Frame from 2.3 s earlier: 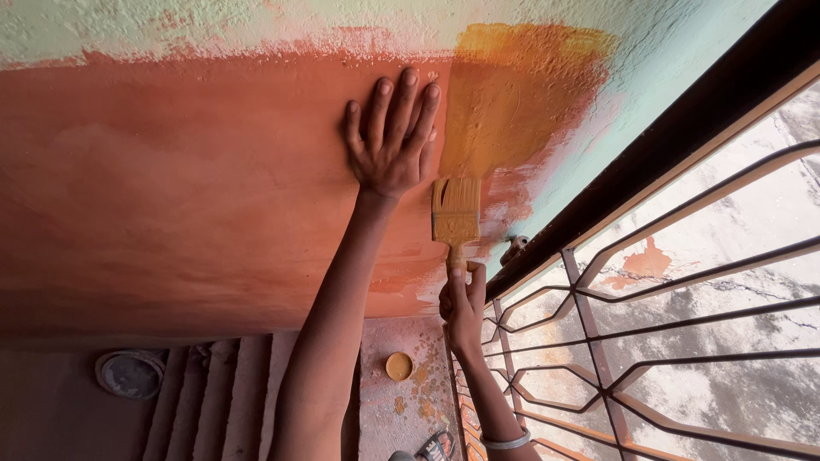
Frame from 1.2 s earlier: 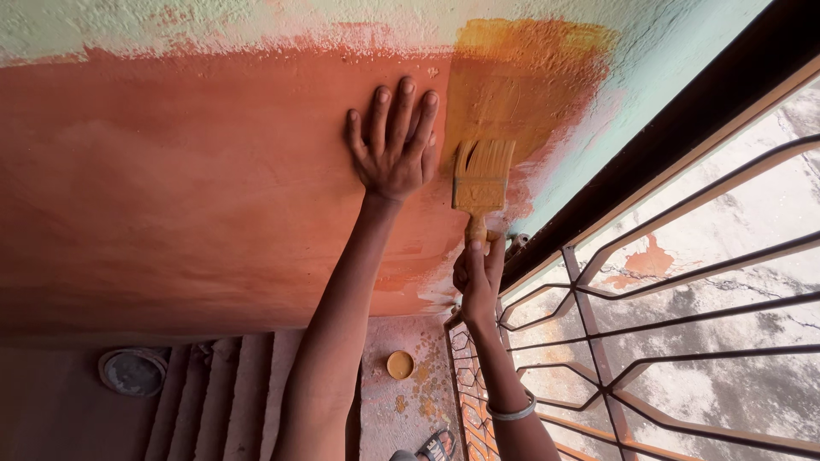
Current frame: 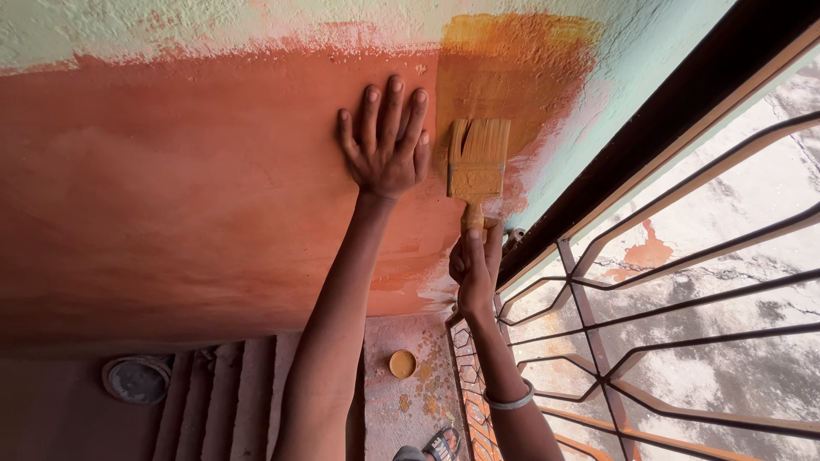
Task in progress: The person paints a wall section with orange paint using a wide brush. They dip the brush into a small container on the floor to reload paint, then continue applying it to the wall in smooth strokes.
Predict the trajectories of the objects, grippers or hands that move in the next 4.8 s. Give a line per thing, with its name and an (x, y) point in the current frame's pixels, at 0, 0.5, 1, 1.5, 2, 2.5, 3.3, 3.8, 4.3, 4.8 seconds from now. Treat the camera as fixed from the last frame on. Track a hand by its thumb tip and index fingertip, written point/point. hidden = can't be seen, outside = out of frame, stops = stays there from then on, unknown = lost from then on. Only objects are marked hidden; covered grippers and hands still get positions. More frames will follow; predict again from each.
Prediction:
wide paintbrush: (475, 188) (483, 191) (477, 207) (460, 253) (479, 167) (448, 240) (459, 229) (481, 186) (440, 264) (475, 201)
right hand: (474, 233)/(470, 229) (480, 241)/(480, 232) (474, 258)/(475, 250) (462, 288)/(453, 285) (493, 215)/(471, 209) (452, 273)/(443, 266) (461, 265)/(452, 255) (489, 246)/(473, 229) (448, 291)/(438, 286) (477, 258)/(469, 235)

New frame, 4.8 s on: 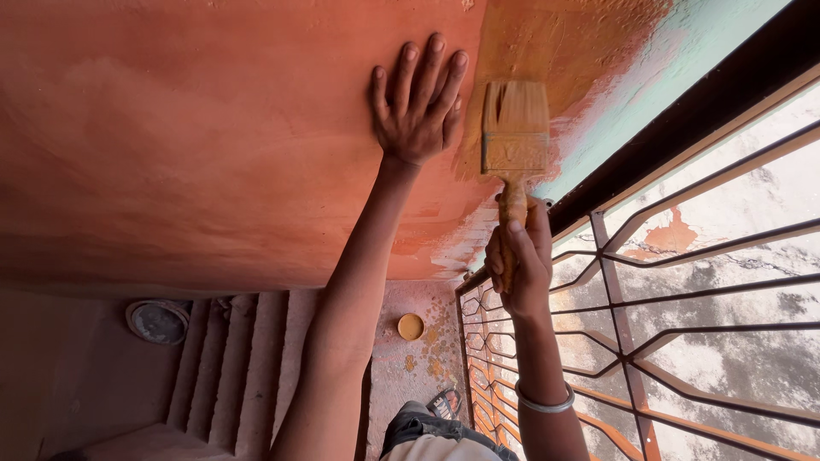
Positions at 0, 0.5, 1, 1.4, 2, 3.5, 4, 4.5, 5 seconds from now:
wide paintbrush: (515, 164) (490, 191) (481, 211) (502, 171) (465, 226) (463, 242) (507, 177) (493, 182) (467, 246)
left hand: (450, 98)/(460, 54) (453, 93)/(457, 51) (450, 91)/(455, 48) (450, 98)/(454, 56) (446, 98)/(454, 56) (448, 100)/(456, 57) (447, 105)/(452, 66) (451, 116)/(455, 80) (428, 178)/(438, 143)
right hand: (513, 225)/(504, 200) (496, 233)/(485, 223) (483, 246)/(474, 239) (509, 226)/(496, 210) (470, 252)/(460, 248) (466, 263)/(459, 265) (510, 229)/(500, 214) (502, 233)/(490, 222) (474, 279)/(467, 276)

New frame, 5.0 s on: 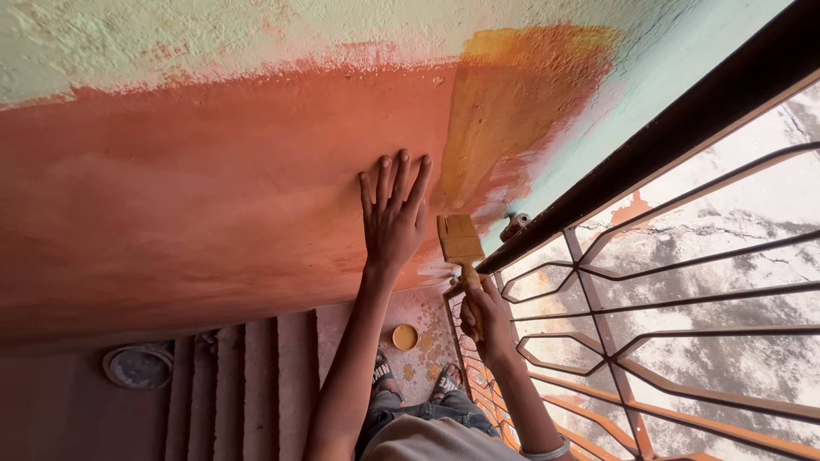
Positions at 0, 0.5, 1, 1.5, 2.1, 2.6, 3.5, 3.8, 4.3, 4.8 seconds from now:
wide paintbrush: (463, 252) (506, 196) (458, 232) (479, 210) (500, 207) (458, 235) (479, 213) (479, 218) (479, 210) (457, 254)
left hand: (419, 191)/(428, 159) (421, 201)/(423, 158) (426, 207)/(424, 162) (430, 215)/(425, 167) (427, 215)/(425, 170) (428, 217)/(425, 169) (420, 213)/(425, 169) (425, 218)/(426, 174) stops
right hand: (473, 283)/(465, 281) (511, 252)/(497, 234) (465, 260)/(457, 258) (485, 250)/(476, 244) (506, 253)/(491, 234) (466, 259)/(453, 273) (492, 257)/(476, 283) (485, 259)/(472, 282) (494, 257)/(480, 281) (465, 271)/(458, 294)

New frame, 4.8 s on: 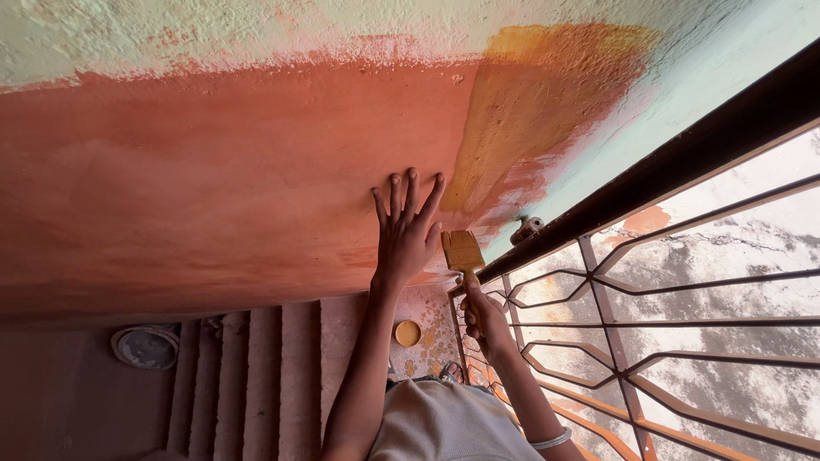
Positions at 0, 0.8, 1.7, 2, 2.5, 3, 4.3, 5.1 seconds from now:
wide paintbrush: (465, 262) (470, 262) (473, 250) (523, 221) (476, 240) (478, 233) (501, 230) (495, 231)
right hand: (473, 280)/(465, 304) (476, 283)/(470, 305) (480, 275)/(469, 298) (523, 270)/(500, 292) (485, 270)/(472, 292) (483, 268)/(469, 290) (503, 273)/(484, 293) (502, 275)/(486, 297)

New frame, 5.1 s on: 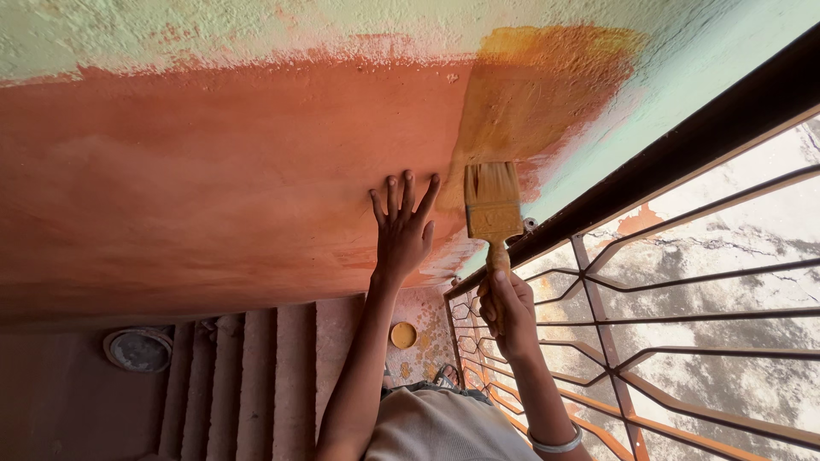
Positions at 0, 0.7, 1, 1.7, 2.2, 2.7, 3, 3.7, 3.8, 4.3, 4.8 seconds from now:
wide paintbrush: (495, 229) (512, 221) (463, 268) (473, 248) (507, 213) (475, 240) (490, 228) (505, 218) (486, 223) (498, 218) (463, 263)
right hand: (501, 273)/(485, 295) (515, 269)/(495, 290) (473, 287)/(464, 310) (481, 278)/(470, 301) (512, 261)/(490, 283) (483, 273)/(471, 296) (501, 275)/(485, 297) (510, 264)/(491, 287) (493, 264)/(479, 284) (508, 266)/(489, 290) (471, 285)/(461, 306)

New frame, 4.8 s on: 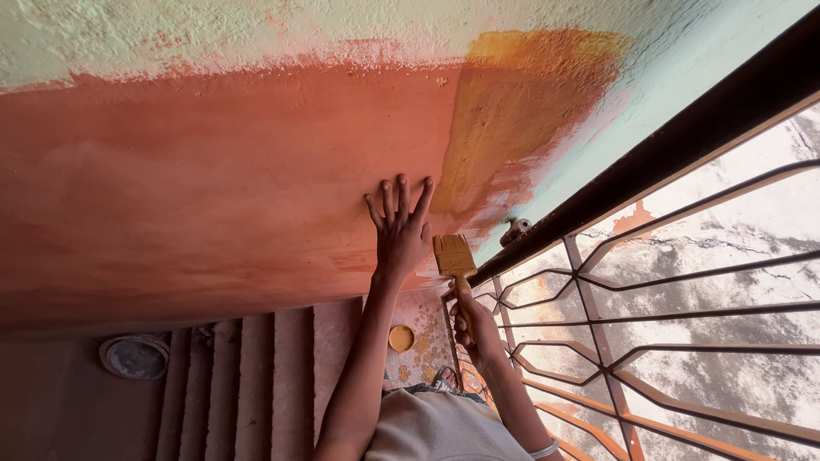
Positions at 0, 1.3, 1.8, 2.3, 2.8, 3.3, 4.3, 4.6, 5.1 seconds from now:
wide paintbrush: (456, 266) (476, 229) (489, 222) (458, 261) (472, 230) (482, 221) (481, 210) (447, 278) (484, 251)
left hand: (424, 221)/(428, 182) (417, 218)/(426, 186) (416, 216)/(425, 182) (417, 214)/(427, 183) (416, 216)/(427, 184) (416, 213)/(427, 183) (420, 215)/(422, 186) (418, 220)/(422, 186) (399, 223)/(429, 197)
right hand: (464, 287)/(455, 308) (483, 269)/(468, 290) (498, 269)/(480, 292) (466, 282)/(458, 304) (480, 267)/(467, 288) (494, 266)/(477, 291) (491, 257)/(472, 279) (451, 293)/(443, 312) (495, 297)/(480, 315)

